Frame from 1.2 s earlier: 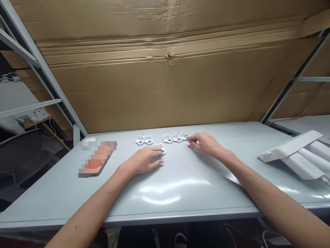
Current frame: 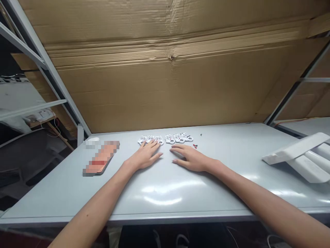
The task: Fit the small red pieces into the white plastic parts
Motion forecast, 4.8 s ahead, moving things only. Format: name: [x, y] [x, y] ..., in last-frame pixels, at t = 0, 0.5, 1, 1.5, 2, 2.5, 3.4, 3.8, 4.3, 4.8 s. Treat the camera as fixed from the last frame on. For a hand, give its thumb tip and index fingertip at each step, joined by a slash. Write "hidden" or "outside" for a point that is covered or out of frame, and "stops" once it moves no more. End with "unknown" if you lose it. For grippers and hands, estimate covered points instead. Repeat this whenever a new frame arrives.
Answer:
white plastic part with ring hole: [170, 139] [169, 140] [169, 153] [169, 156] [171, 159] [171, 158] [171, 159] [171, 159] [171, 157] [171, 149]
left hand: [162, 154]/[162, 145] [165, 159]/[166, 155] [166, 159]/[166, 151] [170, 161]/[167, 154] [171, 162]/[168, 156] [169, 163]/[168, 155] [170, 164]/[168, 155] [169, 163]/[169, 154] [171, 167]/[172, 166] [169, 160]/[171, 148]
right hand: [173, 161]/[168, 152] [172, 159]/[167, 146] [175, 153]/[170, 152] [174, 154]/[172, 158] [175, 154]/[172, 159] [182, 136]/[179, 134] [184, 138]/[183, 137] [185, 137]/[181, 138] [191, 144]/[188, 146] [177, 156]/[169, 153]

